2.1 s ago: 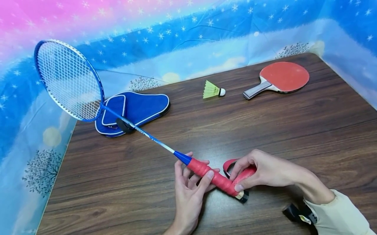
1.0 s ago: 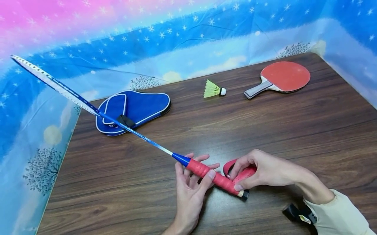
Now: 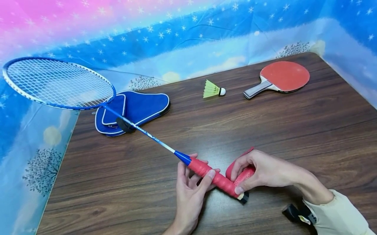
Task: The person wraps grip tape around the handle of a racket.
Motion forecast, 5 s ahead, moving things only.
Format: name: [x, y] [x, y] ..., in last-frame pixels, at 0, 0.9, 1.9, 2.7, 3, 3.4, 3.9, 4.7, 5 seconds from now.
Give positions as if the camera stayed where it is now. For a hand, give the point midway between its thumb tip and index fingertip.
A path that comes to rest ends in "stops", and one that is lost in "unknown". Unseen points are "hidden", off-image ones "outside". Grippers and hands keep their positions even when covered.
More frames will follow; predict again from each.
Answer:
blue and white badminton racket: [137, 128] [132, 132] [135, 136] [133, 133] [131, 136] [133, 133] [135, 129] [132, 134] [133, 132]

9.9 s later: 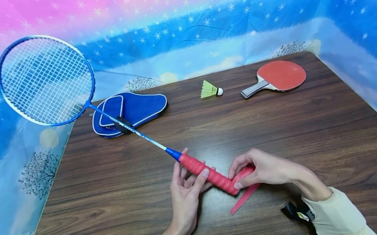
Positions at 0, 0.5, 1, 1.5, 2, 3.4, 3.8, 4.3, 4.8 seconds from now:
blue and white badminton racket: [127, 127] [126, 131] [126, 134] [132, 130] [129, 131] [126, 130] [130, 132] [128, 132] [125, 135]

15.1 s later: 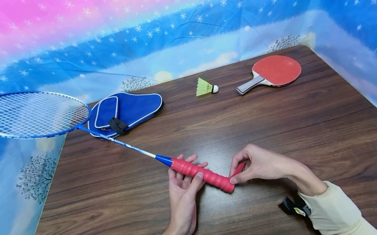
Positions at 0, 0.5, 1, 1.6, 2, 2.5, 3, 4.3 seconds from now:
blue and white badminton racket: [118, 142] [120, 137] [123, 135] [128, 134] [127, 136] [130, 129] [125, 132] hidden
red grip tape: [235, 174] [236, 172] [235, 174] [234, 185] [233, 187] [233, 191] [233, 188] hidden

